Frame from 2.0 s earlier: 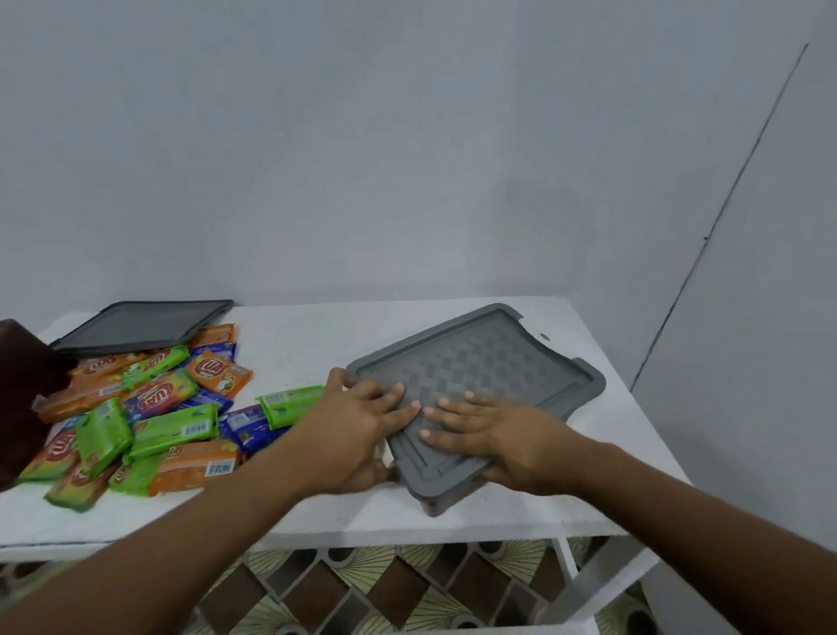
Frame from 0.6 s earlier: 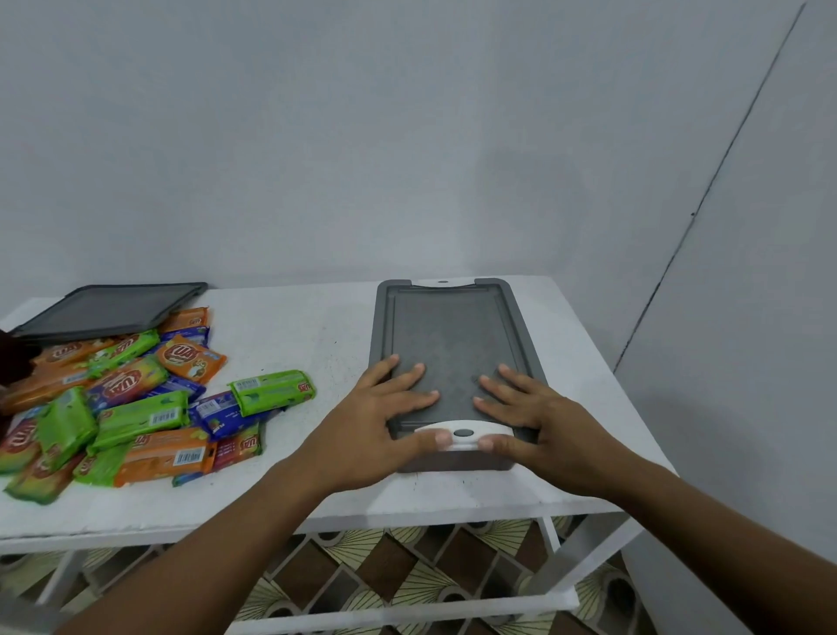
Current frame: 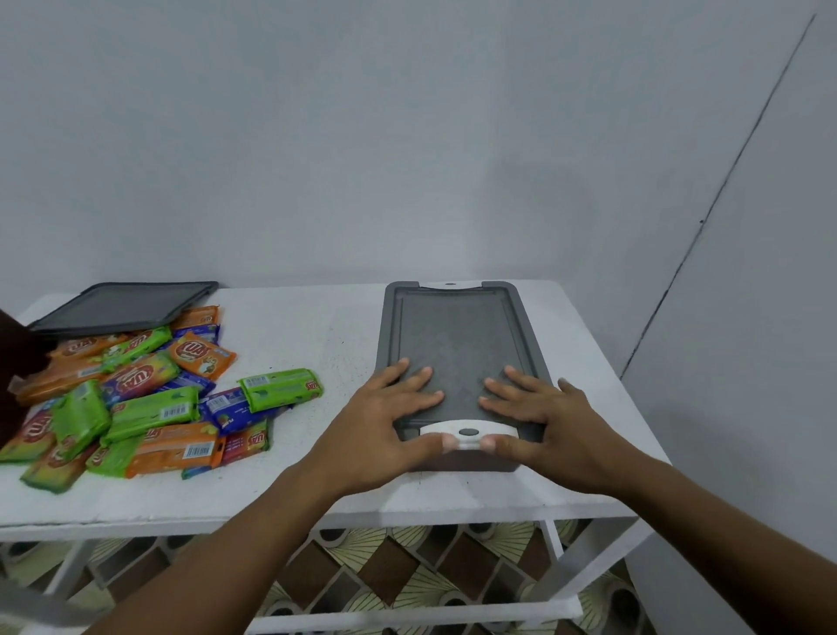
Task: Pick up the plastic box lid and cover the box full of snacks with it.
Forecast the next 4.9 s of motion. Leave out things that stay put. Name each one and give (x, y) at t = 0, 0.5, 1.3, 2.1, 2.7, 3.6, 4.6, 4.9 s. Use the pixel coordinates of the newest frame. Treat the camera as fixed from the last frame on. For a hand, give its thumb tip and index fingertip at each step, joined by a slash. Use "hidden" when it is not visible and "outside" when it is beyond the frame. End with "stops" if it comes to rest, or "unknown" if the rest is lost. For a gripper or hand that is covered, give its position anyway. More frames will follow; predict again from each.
gray plastic box lid: (460, 359) (464, 358) (449, 378) (435, 382) (437, 364) (364, 241) (383, 251) (383, 250)
brown plastic box: (467, 461) (465, 455) (468, 436) (429, 459) (437, 446) (355, 288) (377, 291) (378, 289)
left hand: (454, 437)/(443, 388) (468, 440)/(480, 495) (370, 417)/(392, 437) (328, 347)/(338, 363) (324, 333)/(333, 355) (287, 219)/(294, 239) (314, 236)/(321, 255) (314, 230)/(320, 255)
right hand: (490, 440)/(475, 394) (472, 297)/(467, 285) (517, 317)/(535, 336) (531, 355)/(518, 381) (534, 326)/(529, 346) (437, 220)/(442, 245) (447, 227)/(451, 253) (448, 229)/(452, 255)

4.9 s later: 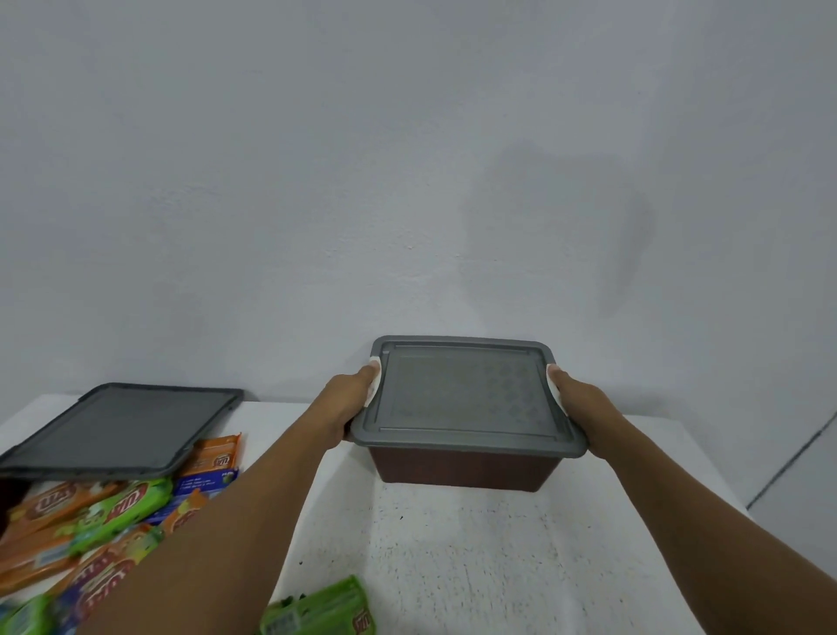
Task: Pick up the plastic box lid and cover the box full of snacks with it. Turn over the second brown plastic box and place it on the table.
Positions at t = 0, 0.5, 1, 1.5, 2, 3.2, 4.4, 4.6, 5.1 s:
brown plastic box: (10, 495) (10, 495) (10, 495) (10, 495) outside (39, 417) outside outside outside
left hand: (374, 357)/(378, 388) (262, 318)/(274, 347) outside outside outside outside outside outside outside
right hand: (553, 364)/(550, 391) (470, 301)/(474, 316) (166, 350)/(170, 354) outside outside (116, 400)/(145, 363) outside outside outside

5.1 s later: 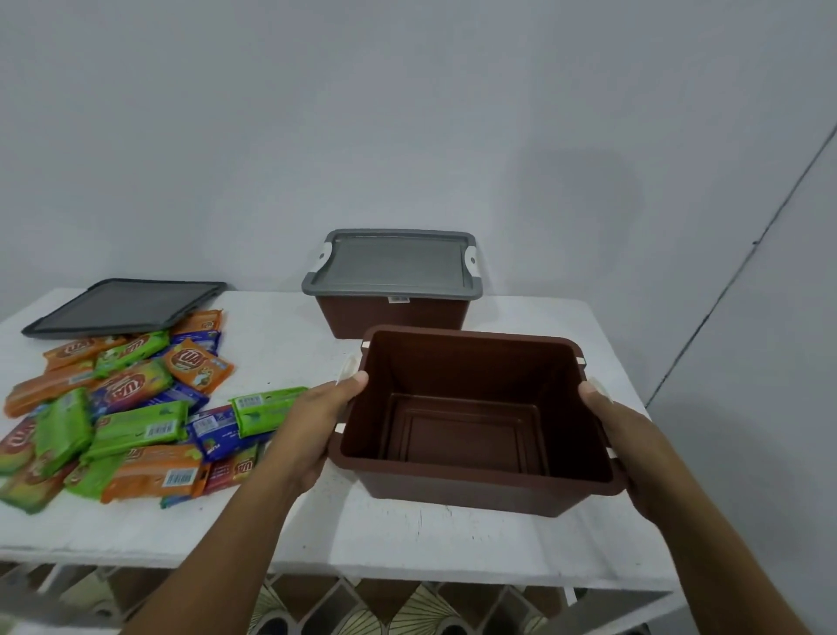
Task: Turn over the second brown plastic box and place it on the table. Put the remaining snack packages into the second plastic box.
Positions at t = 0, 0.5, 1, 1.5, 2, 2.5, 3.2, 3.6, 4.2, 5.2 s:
green snack packet: (268, 410) (268, 410) (259, 410) (262, 414) (252, 345) (461, 338) (496, 403) (484, 415) (479, 413) (489, 416)
blue snack packet: (220, 431) (220, 431) (220, 431) (222, 421) (184, 354) (347, 343) (431, 408) (445, 416) (442, 411) (437, 411)
left hand: (364, 373)/(377, 392) (224, 330)/(218, 352) (224, 405)/(219, 401) (228, 441)/(228, 399) (169, 332)/(177, 346) (338, 333)/(336, 338) (426, 399)/(408, 387) (428, 439)/(429, 404) (441, 404)/(438, 390) (107, 422)/(113, 416)
right hand: (585, 377)/(562, 400) (416, 302)/(418, 307) (258, 415)/(244, 377) (249, 435)/(246, 393) (240, 336)/(247, 318) (468, 327)/(468, 323) (520, 394)/(519, 387) (502, 427)/(491, 410) (484, 418)/(478, 404) (144, 456)/(149, 443)

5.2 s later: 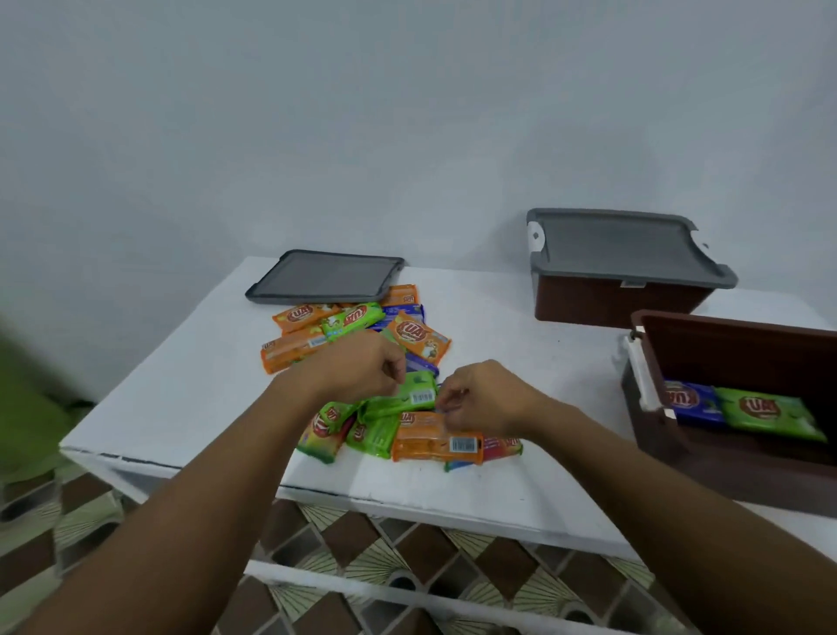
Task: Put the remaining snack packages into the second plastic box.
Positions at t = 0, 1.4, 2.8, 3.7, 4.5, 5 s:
green snack packet: (399, 394) (705, 362) (690, 450) hidden (713, 447) (713, 447)
orange snack packet: (437, 439) outside (792, 461) hidden hidden hidden
rainbow snack packet: (497, 449) (497, 449) (497, 449) (497, 449) (471, 444) (523, 449)
left hand: (395, 385)/(400, 381) (746, 356)/(725, 348) (706, 446)/(702, 443) (450, 356)/(450, 356) (450, 422)/(455, 385) (464, 397)/(478, 365)
right hand: (443, 421)/(435, 409) outside (805, 462)/(775, 456) (507, 360)/(507, 358) (485, 467)/(472, 424) (517, 436)/(512, 413)

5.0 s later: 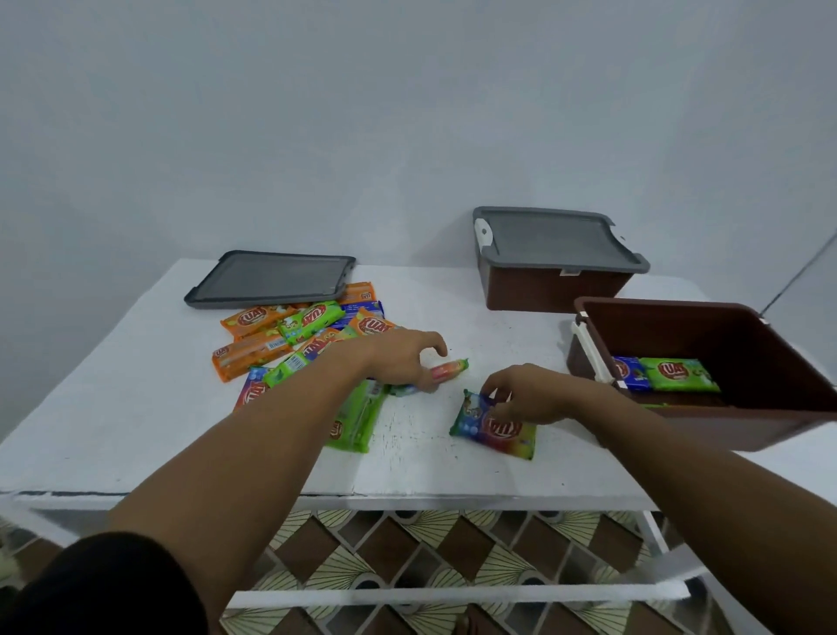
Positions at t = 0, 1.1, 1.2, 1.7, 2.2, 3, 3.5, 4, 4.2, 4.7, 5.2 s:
rainbow snack packet: (434, 376) (485, 293) (525, 285) (662, 343) (627, 368) stops
rainbow snack packet: (494, 426) (565, 339) (610, 321) (705, 350) (659, 369) (666, 368) stops
green snack packet: (288, 371) (288, 371) (288, 371) (288, 371) (288, 371) (288, 371) (288, 371) (310, 396) (307, 402) (312, 368) (484, 301)
green snack packet: (356, 416) (356, 416) (356, 416) (356, 416) (356, 416) (356, 416) (356, 416) (351, 422) (352, 422) (390, 402) (570, 322)
left hand: (437, 383)/(446, 353) (486, 316)/(486, 295) (530, 305)/(532, 285) (668, 364)/(651, 336) (620, 386)/(610, 355) (653, 321)/(649, 322) (417, 308)/(411, 315) (273, 391)/(319, 368) (285, 420)/(323, 373) (320, 362)/(319, 364) (493, 303)/(485, 294)
right hand: (489, 414)/(480, 395) (567, 362)/(551, 306) (621, 347)/(598, 288) (728, 377)/(699, 339) (690, 389)/(668, 357) (674, 322)/(668, 319) (488, 311)/(483, 314) (368, 401)/(339, 396) (377, 426)/(334, 391) (376, 408)/(385, 404) (567, 318)/(556, 308)

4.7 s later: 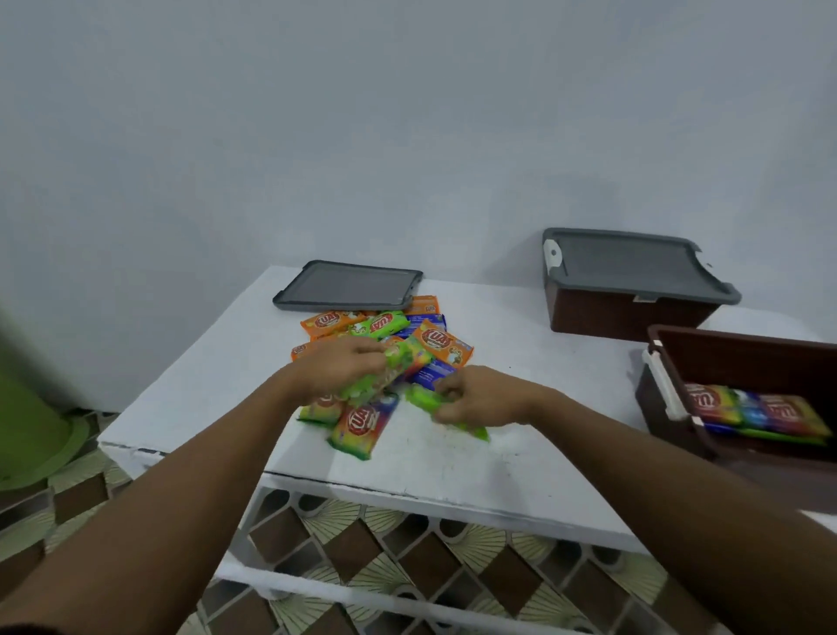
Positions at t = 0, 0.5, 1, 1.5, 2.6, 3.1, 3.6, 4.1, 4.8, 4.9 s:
green snack packet: (379, 371) (555, 321) (776, 379) (717, 439) (728, 447) stops
green snack packet: (449, 411) (632, 348) outside (813, 453) (819, 462) stops
rainbow snack packet: (406, 360) (406, 360) (406, 360) (406, 360) (406, 360) (406, 360) (407, 355) (397, 332) (608, 302) (678, 316)
blue snack packet: (432, 376) (432, 376) (432, 376) (432, 376) (432, 376) (432, 376) (431, 380) (435, 362) (687, 308) (753, 325)
left hand: (387, 365)/(385, 368) (560, 324)/(552, 314) (784, 369)/(778, 365) (728, 435)/(711, 430) (721, 315)/(705, 319) (439, 300)/(432, 306) (417, 377)/(404, 350) (406, 349)/(399, 326) (611, 327)/(617, 301) (685, 341)/(691, 312)
right hand: (435, 415)/(444, 413) (639, 345)/(628, 334) outside/(835, 374) (823, 452)/(791, 441) (750, 335)/(748, 334) (499, 305)/(498, 306) (422, 394)/(432, 369) (434, 360)/(437, 346) (701, 339)/(688, 294) (779, 356)/(754, 308)

